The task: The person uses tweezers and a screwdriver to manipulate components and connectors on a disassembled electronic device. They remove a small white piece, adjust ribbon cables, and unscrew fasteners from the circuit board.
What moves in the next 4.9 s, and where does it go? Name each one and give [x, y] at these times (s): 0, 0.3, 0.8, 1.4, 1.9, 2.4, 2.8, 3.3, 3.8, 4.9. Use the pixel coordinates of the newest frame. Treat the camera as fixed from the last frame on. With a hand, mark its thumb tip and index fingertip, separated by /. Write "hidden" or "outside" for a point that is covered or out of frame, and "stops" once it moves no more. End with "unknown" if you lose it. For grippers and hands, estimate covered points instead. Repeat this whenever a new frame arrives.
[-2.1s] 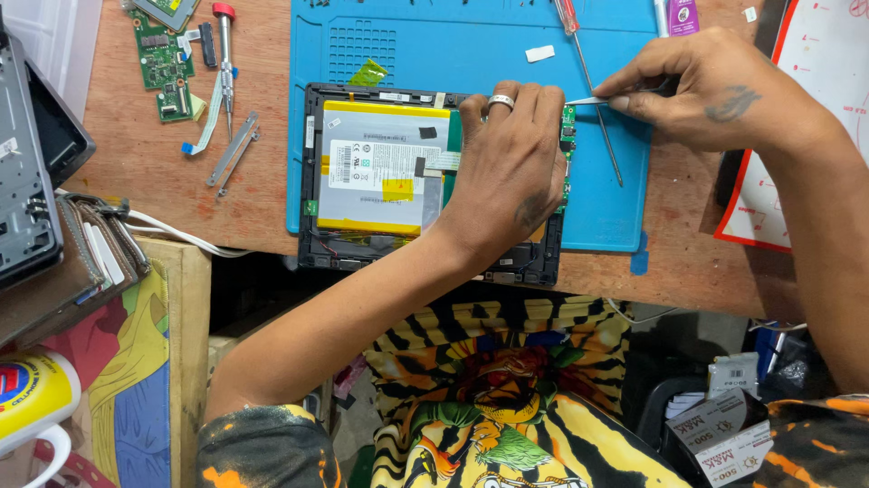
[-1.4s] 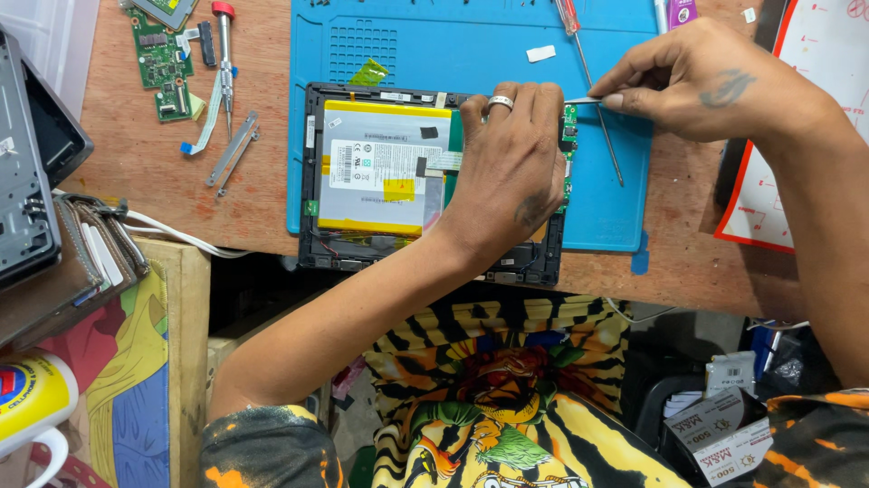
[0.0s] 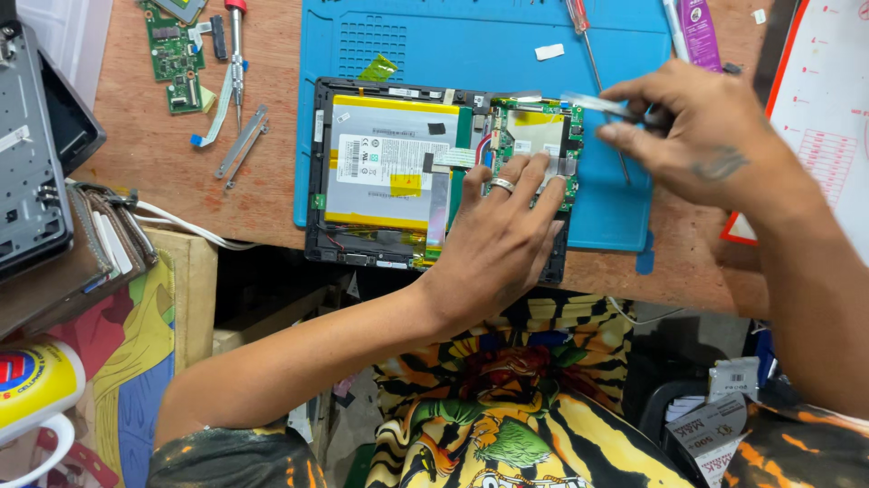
metal tweezers: [622, 111] [620, 137] [618, 138] [621, 142] [617, 165] [614, 163] [609, 161] [610, 159] [608, 174] [603, 170]
left hand: [553, 226]/[555, 179] [550, 232]/[550, 179] [555, 228]/[549, 170] [554, 221]/[558, 168] [526, 215]/[549, 166] [506, 227]/[537, 182] [512, 224]/[538, 181] [517, 230]/[545, 185] [515, 230]/[544, 178] [510, 230]/[539, 177]
right hand: [602, 137]/[610, 95] [596, 159]/[606, 118] [594, 158]/[602, 122] [609, 154]/[611, 123] [603, 184]/[610, 156] [600, 183]/[606, 156] [594, 189]/[604, 157] [594, 195]/[603, 157] [600, 194]/[596, 170] [595, 189]/[594, 167]

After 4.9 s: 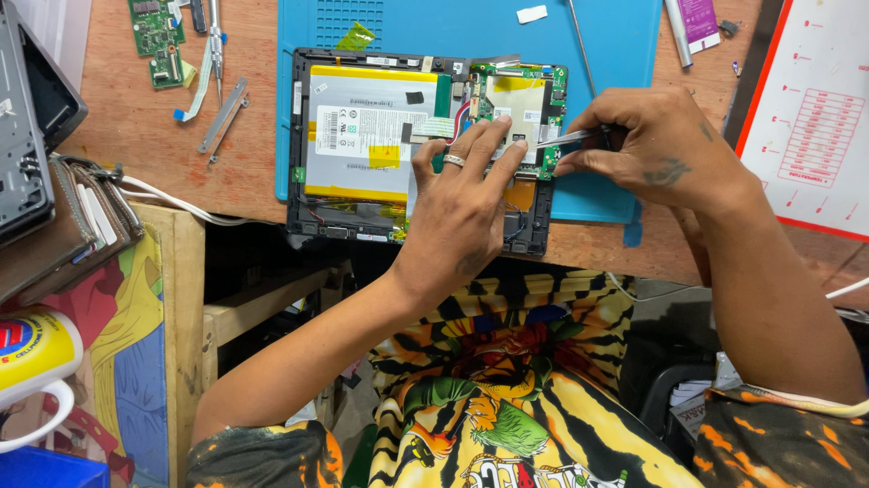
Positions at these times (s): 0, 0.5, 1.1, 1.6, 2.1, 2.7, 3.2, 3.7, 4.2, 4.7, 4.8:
metal tweezers: [587, 136] [588, 134] [589, 133] [589, 138] [586, 138] [588, 135] [592, 132] [598, 135] [610, 124] [621, 92] [619, 91]
left hand: [487, 201]/[516, 142] [488, 201]/[517, 139] [487, 200]/[517, 139] [487, 201]/[517, 140] [483, 200]/[518, 141] [490, 200]/[519, 142] [497, 214]/[528, 155] [525, 248]/[527, 180] [535, 233]/[529, 170] [536, 214]/[533, 153] [537, 212]/[531, 154]
right hand: [579, 156]/[577, 133] [577, 157]/[578, 130] [585, 150]/[578, 131] [583, 153]/[579, 136] [567, 170]/[579, 140] [574, 167]/[577, 144] [577, 166]/[580, 142] [582, 166]/[585, 143] [587, 145]/[594, 124] [592, 106]/[604, 82] [594, 98]/[596, 75]

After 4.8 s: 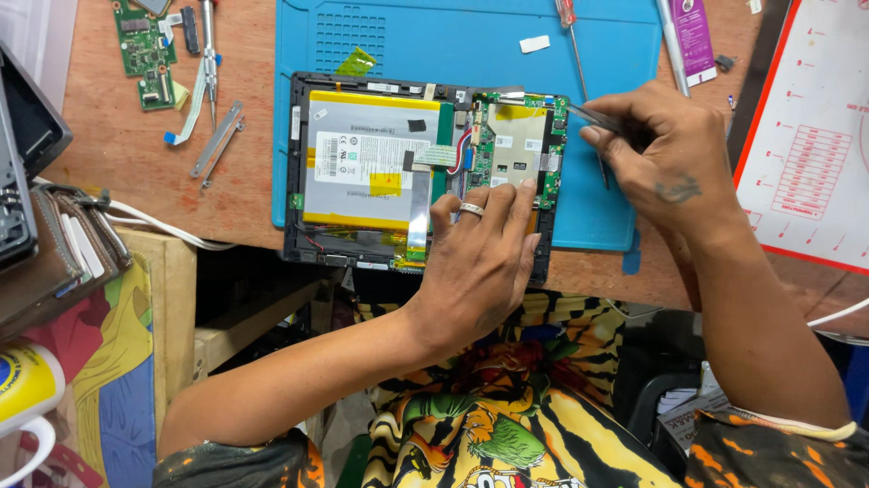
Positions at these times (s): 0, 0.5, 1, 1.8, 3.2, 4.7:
metal tweezers: [611, 123] [603, 127] [599, 124] [597, 102] [641, 99] [593, 98]
left hand: [532, 240]/[526, 184] [526, 229]/[523, 191] [534, 221]/[526, 185] [552, 187]/[548, 128] [541, 181]/[544, 130] [540, 181]/[540, 132]
right hand: [588, 129]/[589, 107] [582, 130]/[582, 106] [586, 131]/[575, 106] [586, 105]/[587, 98] [620, 115]/[626, 90] [573, 106]/[583, 108]

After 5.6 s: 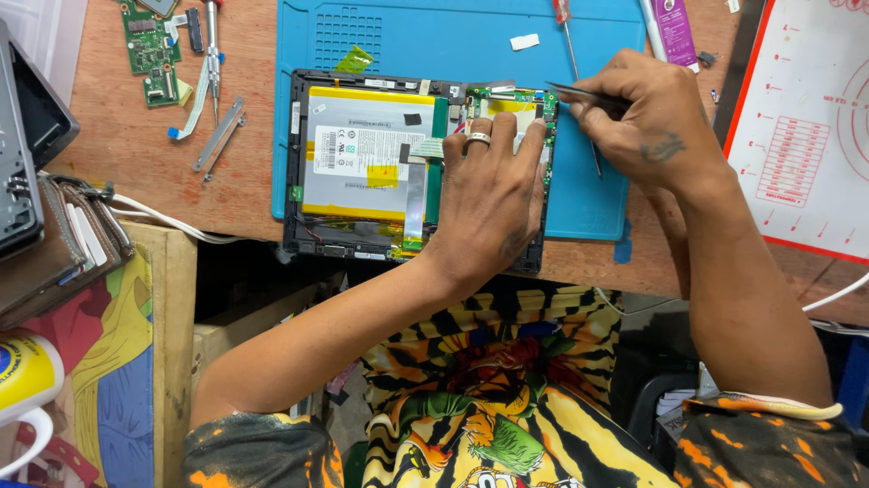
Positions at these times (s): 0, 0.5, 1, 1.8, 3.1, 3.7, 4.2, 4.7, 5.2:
metal tweezers: [595, 98] [574, 135] [584, 119] [613, 99] [613, 95] [613, 85] [610, 72] [631, 40] [641, 56]
left hand: [532, 172]/[535, 121] [534, 171]/[535, 122] [529, 172]/[535, 120] [556, 128]/[527, 101] stops
right hand: [577, 104]/[571, 88] [570, 142]/[555, 112] [566, 125]/[558, 103] [602, 106]/[602, 97] [605, 105]/[608, 89] [607, 88]/[601, 72] [622, 85]/[614, 47] [607, 66]/[606, 60] [584, 77]/[597, 69]

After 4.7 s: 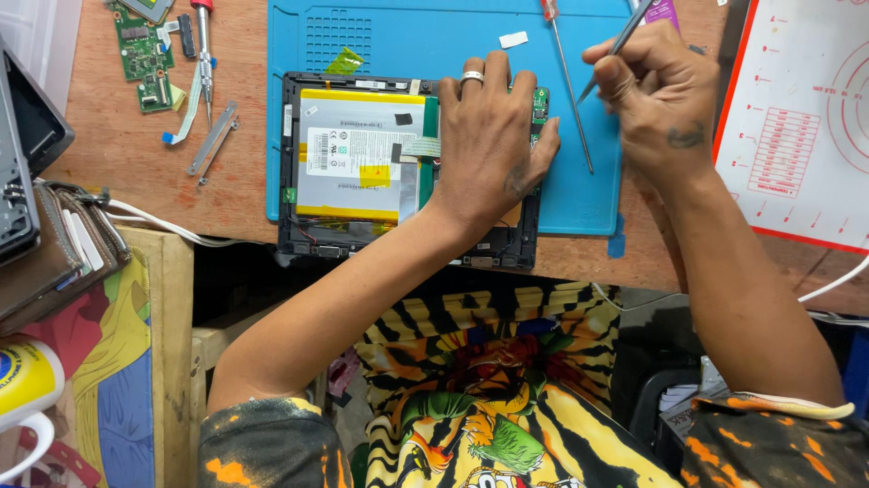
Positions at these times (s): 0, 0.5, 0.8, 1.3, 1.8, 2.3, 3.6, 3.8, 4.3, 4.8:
metal tweezers: [621, 41] [628, 57] [625, 62] [628, 62] [631, 60] [636, 62] stops
left hand: [552, 125]/[520, 103] [550, 127]/[519, 105] [549, 126]/[520, 106] [552, 127]/[521, 106] [551, 124]/[519, 108] [552, 123]/[521, 107] [552, 125]/[522, 108] [553, 128]/[527, 102] [556, 130]/[525, 93] [528, 168]/[518, 146]
right hand: [597, 67]/[596, 61] [574, 79]/[587, 71] [570, 83]/[582, 76] [573, 79]/[585, 80] [575, 76]/[587, 78] [581, 74]/[589, 71] [585, 76]/[596, 77] [579, 74]/[592, 80] [580, 76]/[595, 78] [584, 78]/[596, 76]

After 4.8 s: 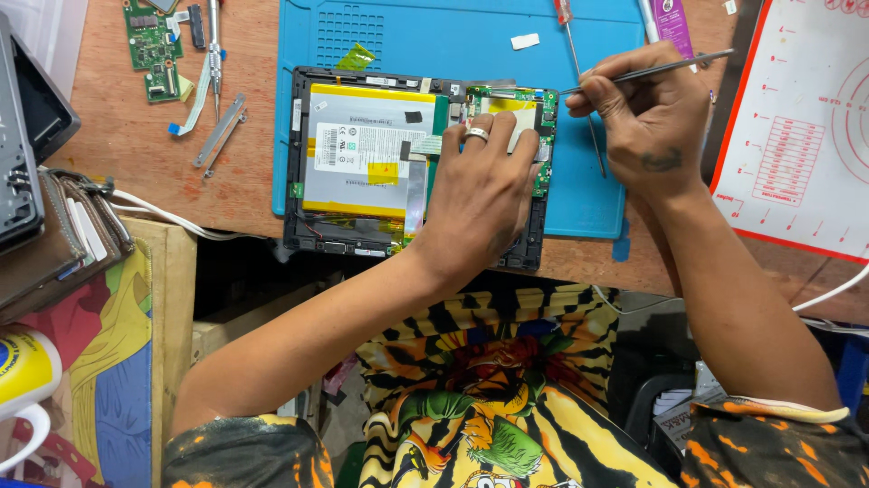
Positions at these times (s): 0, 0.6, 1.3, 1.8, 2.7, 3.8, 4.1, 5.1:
metal tweezers: [649, 70] [640, 77] [653, 105] [654, 119] [655, 148] hidden hidden hidden
long screwdriver with red handle: [573, 54] [573, 54] [573, 54] [566, 29] outside outside outside outside
left hand: [534, 168]/[525, 146] [509, 168]/[523, 129] [494, 201]/[507, 153] [500, 217]/[507, 154] [503, 221]/[512, 165] [512, 222]/[517, 165] [517, 222]/[519, 162] [538, 381]/[556, 349]
right hand: [591, 81]/[603, 79] [580, 85]/[593, 88] [628, 146]/[678, 39] [582, 87]/[595, 59] outside outside outside outside

